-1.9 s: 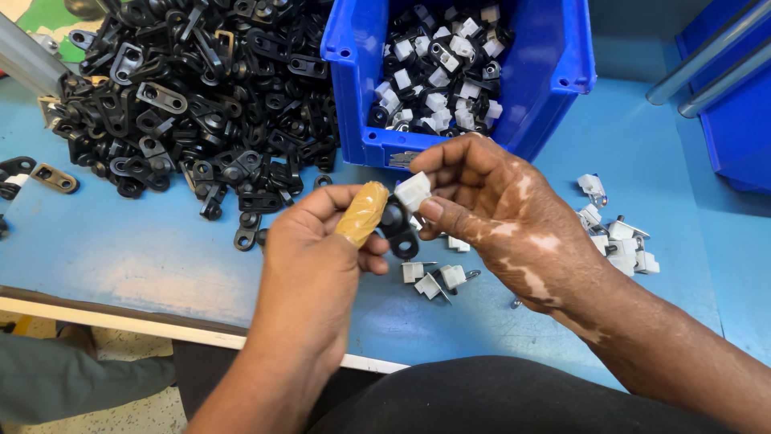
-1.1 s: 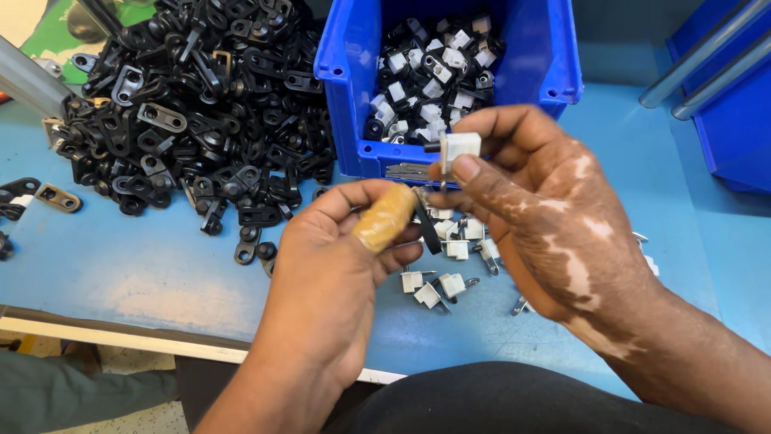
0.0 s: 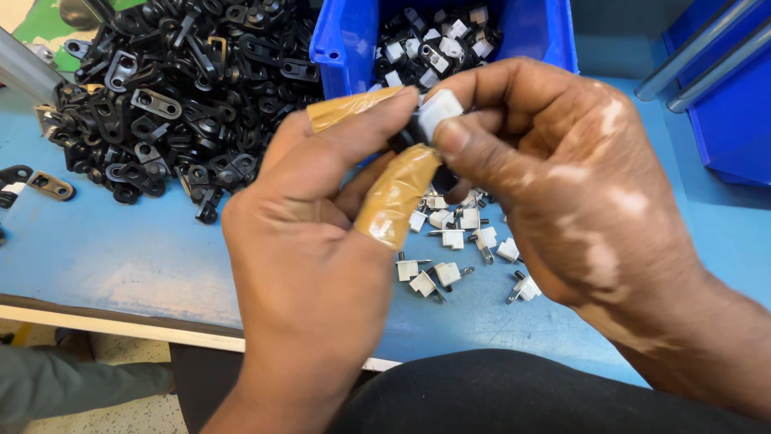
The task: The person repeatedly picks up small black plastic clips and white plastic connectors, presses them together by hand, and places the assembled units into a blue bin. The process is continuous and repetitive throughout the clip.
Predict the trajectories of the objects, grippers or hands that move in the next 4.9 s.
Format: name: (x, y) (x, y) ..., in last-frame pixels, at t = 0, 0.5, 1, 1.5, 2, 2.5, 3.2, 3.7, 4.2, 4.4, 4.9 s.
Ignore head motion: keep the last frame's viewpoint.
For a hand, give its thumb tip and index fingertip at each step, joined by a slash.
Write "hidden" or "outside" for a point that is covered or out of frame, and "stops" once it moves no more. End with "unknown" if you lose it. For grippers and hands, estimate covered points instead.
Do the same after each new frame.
black plastic clip: (424, 151) (428, 180) (438, 182) (451, 155) (487, 140) (438, 116) (428, 170) (434, 80) hidden hidden hidden
white plastic connector: (440, 115) (451, 141) (461, 136) (501, 119) (533, 133) (470, 134) (451, 161) (428, 71) hidden hidden hidden
black plastic clip: hidden hidden hidden hidden hidden hidden hidden (307, 226) (349, 239) (363, 243) (389, 194)
white plastic connector: (417, 221) (417, 221) (417, 221) (417, 221) (417, 221) (417, 221) (417, 221) (417, 221) (408, 201) (406, 198) (417, 158)
left hand: (430, 159)/(418, 62) (404, 188)/(402, 135) (418, 151)/(414, 122) (437, 111)/(434, 92) (445, 138)/(436, 93) (419, 91)/(416, 45) (432, 112)/(429, 53) (298, 140)/(295, 135) (328, 233)/(319, 228) (348, 229)/(355, 211) (355, 164)/(395, 189)
right hand: (416, 107)/(413, 77) (449, 184)/(471, 117) (462, 184)/(486, 122) (487, 156)/(515, 89) (480, 129)/(490, 119) (452, 172)/(488, 108) (428, 203)/(475, 130) (440, 111)/(454, 24) (441, 233)/(408, 212) (426, 217)/(433, 208) (423, 181)/(424, 138)

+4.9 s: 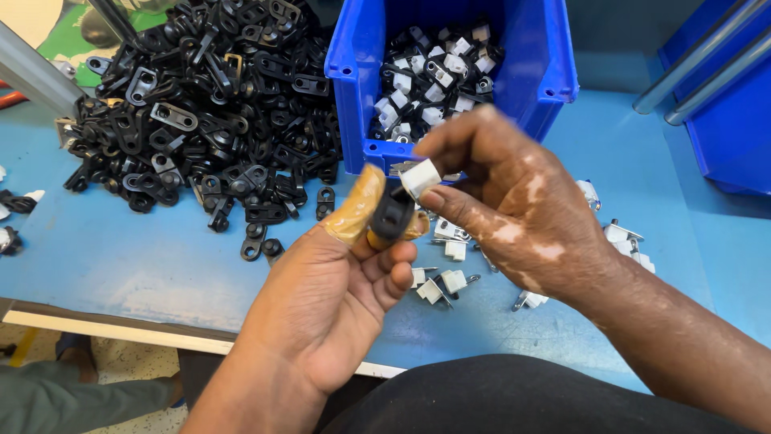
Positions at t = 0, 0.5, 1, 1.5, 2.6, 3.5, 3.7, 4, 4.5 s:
black plastic clip: (393, 212) (435, 196) (420, 204) (455, 185) (455, 206) (419, 169) (410, 159) (459, 146) (458, 176)
white plastic connector: (420, 178) (431, 154) (450, 161) (494, 149) (496, 147) (493, 123) (439, 193) (455, 199) (480, 196)
left hand: (360, 183)/(399, 206) (386, 207)/(398, 177) (379, 177)/(399, 149) (418, 173)/(413, 153) (412, 206)/(428, 120) (410, 157)/(378, 105) (407, 74)/(383, 17) (438, 120)/(421, 80) (419, 192)/(385, 157)
right hand: (426, 199)/(427, 157) (432, 169)/(414, 128) (431, 187)/(477, 112) (470, 168)/(523, 105) (465, 183)/(505, 111) (462, 130)/(473, 83) (425, 210)/(468, 128) (417, 230)/(506, 129) (450, 246)/(506, 151)

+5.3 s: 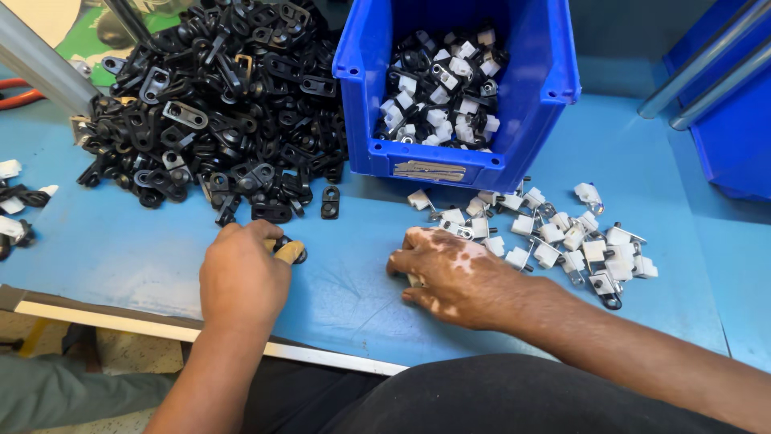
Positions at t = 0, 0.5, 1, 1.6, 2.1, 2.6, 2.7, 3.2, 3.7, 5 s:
black plastic clip: (289, 250) (290, 260) (427, 203) (449, 212) (449, 203) (466, 203) (458, 173) (444, 162) (429, 150) (500, 82)
white plastic connector: hidden (426, 228) (459, 168) (462, 178) (480, 150) (511, 146) (527, 131) (555, 120) (471, 157) (488, 93)
left hand: (293, 251)/(274, 235) (289, 251)/(276, 238) (395, 194)/(424, 170) (412, 200)/(429, 185) (423, 169)/(420, 135) (444, 168)/(399, 110) (414, 158)/(380, 118) (453, 139)/(401, 45) (403, 131)/(380, 76) (257, 241)/(236, 221)
right hand: (408, 300)/(395, 269) (420, 246)/(417, 219) (459, 185)/(460, 152) (463, 195)/(452, 156) (465, 185)/(498, 108) (481, 191)/(553, 128) (499, 169)/(567, 117) (484, 138)/(501, 121) (446, 201)/(477, 130) (513, 109)/(598, 17)

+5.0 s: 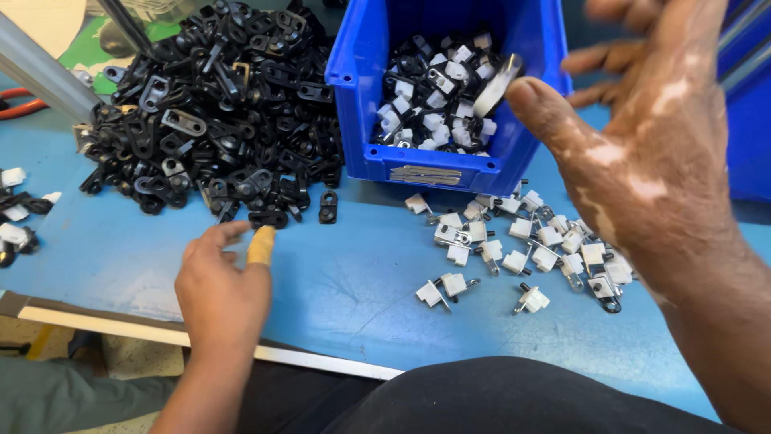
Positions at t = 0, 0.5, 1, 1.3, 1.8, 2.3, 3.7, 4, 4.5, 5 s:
black plastic clip: hidden (345, 261) (403, 235) (409, 224) (418, 189) (412, 179) hidden hidden (368, 170) (377, 160)
white plastic connector: (449, 235) (449, 221) (448, 207) (450, 186) (453, 188) (435, 153) (360, 207) (318, 229) (279, 196) (306, 186)
left hand: (264, 240)/(244, 220) (330, 280)/(328, 234) (376, 233)/(379, 218) (384, 213)/(406, 198) (388, 205)/(421, 207) (395, 178)/(383, 120) (355, 183)/(331, 134) (332, 209)/(312, 152) (331, 156)/(349, 125) (364, 183)/(354, 131)
right hand: (516, 107)/(598, 19) (450, 254)/(441, 246) (435, 230)/(432, 198) (450, 194)/(441, 181) (461, 203)/(447, 168) (443, 188)/(442, 146) (385, 194)/(404, 162) (357, 222)/(367, 179) (335, 238)/(409, 164) (371, 232)/(414, 173)

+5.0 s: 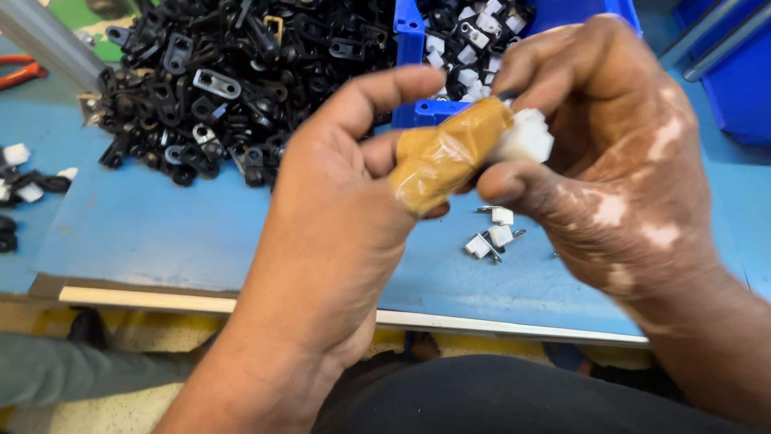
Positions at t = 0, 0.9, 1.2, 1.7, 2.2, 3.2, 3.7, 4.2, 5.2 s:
black plastic clip: hidden hidden (389, 162) (504, 132) (567, 114) (578, 42) (600, 6) outside outside
white plastic connector: (478, 246) (507, 227) (514, 215) (591, 77) (606, 20) outside outside outside outside
left hand: (481, 138)/(449, 74) (396, 175)/(384, 165) (378, 160)/(392, 156) (492, 95)/(520, 122) (552, 59)/(568, 15) (492, 94)/(527, 14) outside (567, 25)/outside (407, 154)/(392, 136)
right hand: (490, 199)/(532, 126) (491, 243)/(485, 211) (518, 228)/(507, 212) (597, 101)/(608, 52) (596, 50)/(592, 14) (630, 20)/outside outside outside (604, 92)/(670, 1)

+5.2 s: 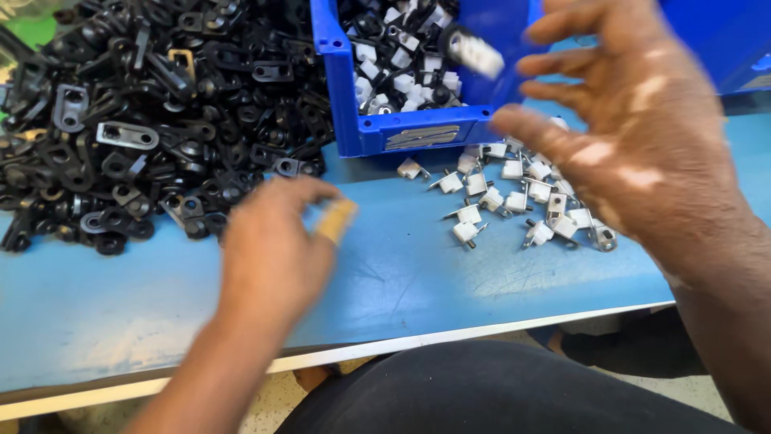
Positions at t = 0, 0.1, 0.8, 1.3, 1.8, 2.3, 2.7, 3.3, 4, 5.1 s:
black plastic clip: hidden hidden (423, 204) (444, 192) (473, 171) (486, 154) (498, 134) (467, 158) (490, 136) hidden
white plastic connector: (465, 231) (465, 231) (477, 187) (517, 147) (506, 149) (521, 105) (527, 100) (521, 89) hidden (506, 111)
left hand: (348, 211)/(331, 194) (323, 185)/(301, 157) (393, 200)/(410, 180) (420, 169)/(443, 178) (437, 144)/(461, 161) (427, 141)/(445, 105) (450, 139)/(460, 113) (433, 135)/(436, 89) (453, 143)/(443, 99) (415, 105)/(388, 58)
right hand: (511, 137)/(546, 54) (509, 140)/(518, 90) (503, 164)/(487, 173) (497, 164)/(504, 120) (498, 176)/(484, 126) (518, 124)/(503, 89) (528, 114)/(510, 73) (484, 144)/(525, 65) (526, 136)/(545, 85) (461, 147)/(487, 80)

